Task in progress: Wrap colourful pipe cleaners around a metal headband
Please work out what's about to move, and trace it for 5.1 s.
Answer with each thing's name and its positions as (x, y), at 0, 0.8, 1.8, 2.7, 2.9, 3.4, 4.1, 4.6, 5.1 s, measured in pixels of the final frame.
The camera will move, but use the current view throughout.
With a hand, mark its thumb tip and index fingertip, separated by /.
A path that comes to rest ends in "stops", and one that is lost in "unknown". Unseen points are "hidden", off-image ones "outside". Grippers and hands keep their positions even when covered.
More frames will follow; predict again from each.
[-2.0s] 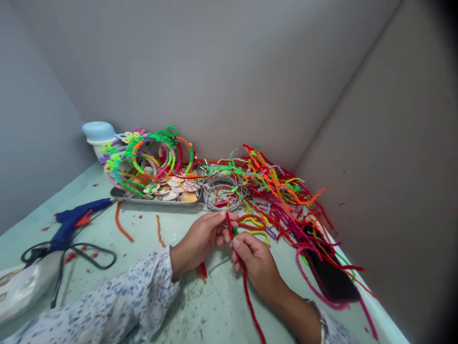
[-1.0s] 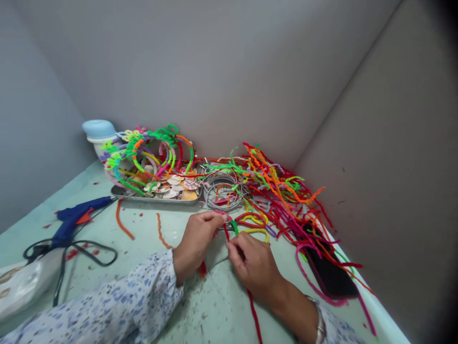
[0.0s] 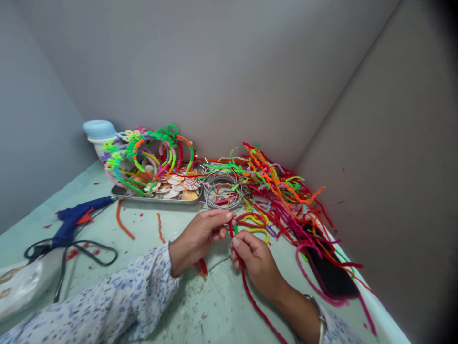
red pipe cleaner: (245, 282) (248, 294) (244, 283) (241, 283) (242, 279) (244, 283) (239, 281) (231, 282) (231, 282)
left hand: (234, 215)/(236, 218) (233, 218)/(230, 220) (234, 212)/(234, 215) (233, 208)/(233, 220) (234, 209)/(239, 219) (232, 214)/(232, 220) (228, 204)/(228, 209) stops
right hand: (234, 239)/(232, 250) (231, 246)/(232, 255) (231, 238)/(234, 249) (234, 238)/(231, 247) (235, 233)/(231, 243) (231, 242)/(234, 251) (230, 240)/(219, 247) (226, 248)/(236, 259) (230, 243)/(226, 257)

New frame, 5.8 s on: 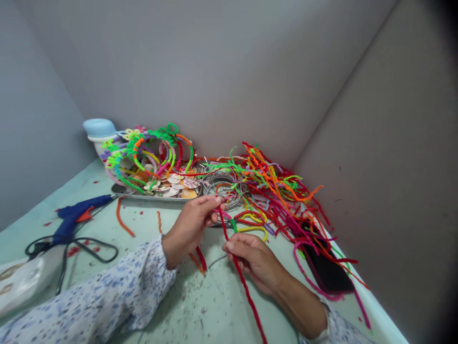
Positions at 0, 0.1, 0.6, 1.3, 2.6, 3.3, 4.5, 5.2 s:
red pipe cleaner: (240, 273) (242, 271) (245, 284) (243, 291) (239, 268) (241, 262) (223, 243) (222, 246)
left hand: (225, 199)/(225, 204) (224, 198)/(224, 203) (221, 198)/(221, 203) (223, 197)/(217, 205) (226, 203)/(230, 208) (224, 199)/(220, 207) (202, 175)/(199, 183) (189, 165)/(186, 173)
right hand: (226, 243)/(228, 252) (225, 243)/(231, 253) (234, 239)/(235, 248) (231, 243)/(234, 253) (231, 238)/(232, 245) (229, 240)/(229, 247) (227, 248)/(223, 257) (227, 257)/(224, 267)

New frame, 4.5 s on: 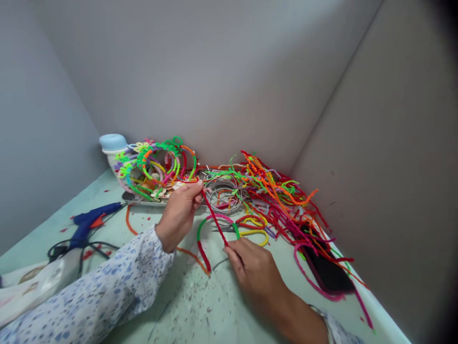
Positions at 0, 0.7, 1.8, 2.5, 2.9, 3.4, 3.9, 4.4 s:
red pipe cleaner: (225, 243) (225, 245) (233, 211) (253, 196) (257, 198) (258, 201) (259, 201) (267, 192)
left hand: (206, 182)/(203, 189) (194, 173)/(192, 180) (241, 224)/(239, 223) (247, 239)/(241, 233) (247, 241)/(241, 239) (246, 237)/(247, 248) (243, 235)/(247, 240) (246, 236)/(237, 240)
right hand: (229, 248)/(226, 257) (230, 255)/(227, 265) (234, 184)/(228, 192) (262, 168)/(256, 177) (267, 168)/(260, 175) (268, 170)/(263, 175) (271, 167)/(267, 172) (280, 164)/(275, 168)

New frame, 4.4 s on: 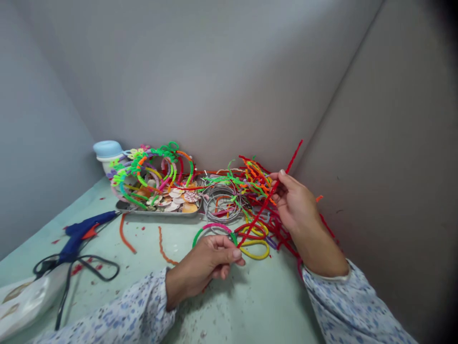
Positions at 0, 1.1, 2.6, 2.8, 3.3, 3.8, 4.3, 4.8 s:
red pipe cleaner: (266, 203) (269, 210) (271, 201) (271, 202) (274, 210) (276, 208) (276, 209) (272, 232)
left hand: (243, 252)/(235, 255) (246, 257)/(245, 266) (257, 266)/(244, 258) (257, 267)/(247, 263) (258, 270)/(257, 281) (258, 273)/(253, 262) (258, 272)/(254, 282) (266, 325)/(261, 343)
right hand: (280, 171)/(275, 176) (282, 171)/(278, 175) (281, 168)/(275, 173) (281, 168)/(274, 173) (281, 169)/(280, 173) (286, 167)/(284, 171) (286, 169)/(283, 171) (275, 170)/(272, 173)

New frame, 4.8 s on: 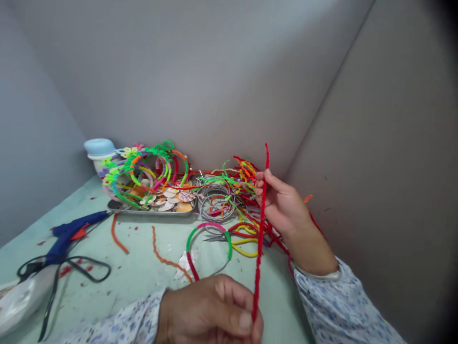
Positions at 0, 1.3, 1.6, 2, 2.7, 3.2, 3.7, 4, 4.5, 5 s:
red pipe cleaner: (261, 229) (327, 214) (284, 212) (283, 226) (281, 246) (281, 256) (278, 291) (279, 298) (278, 306) (280, 315)
partly wrapped metal headband: (213, 226) (206, 210) (205, 208) (205, 209) (205, 211) (209, 211) (229, 224) (231, 225) (234, 229) (235, 233)
left hand: (253, 314)/(249, 332) (217, 240)/(218, 245) (217, 237)/(216, 238) (218, 240)/(219, 230) (217, 240)/(219, 232) (219, 246)/(226, 242) (221, 244)/(222, 232) (222, 242)/(225, 241) (219, 242)/(224, 241) (219, 238)/(226, 237)
right hand: (266, 171)/(263, 173) (255, 222)/(251, 218) (252, 223)/(247, 223) (242, 232)/(245, 232) (237, 244)/(242, 244) (230, 250)/(230, 246) (235, 253)/(233, 253) (235, 254)/(232, 253) (234, 256)/(230, 254) (236, 253)/(231, 249)

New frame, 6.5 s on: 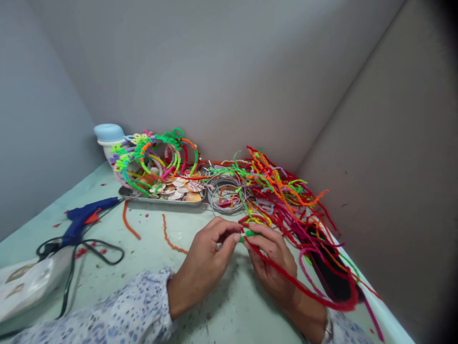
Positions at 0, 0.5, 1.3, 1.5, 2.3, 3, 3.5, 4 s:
red pipe cleaner: (308, 291) (308, 294) (312, 293) (311, 290) (308, 299) (309, 303) stops

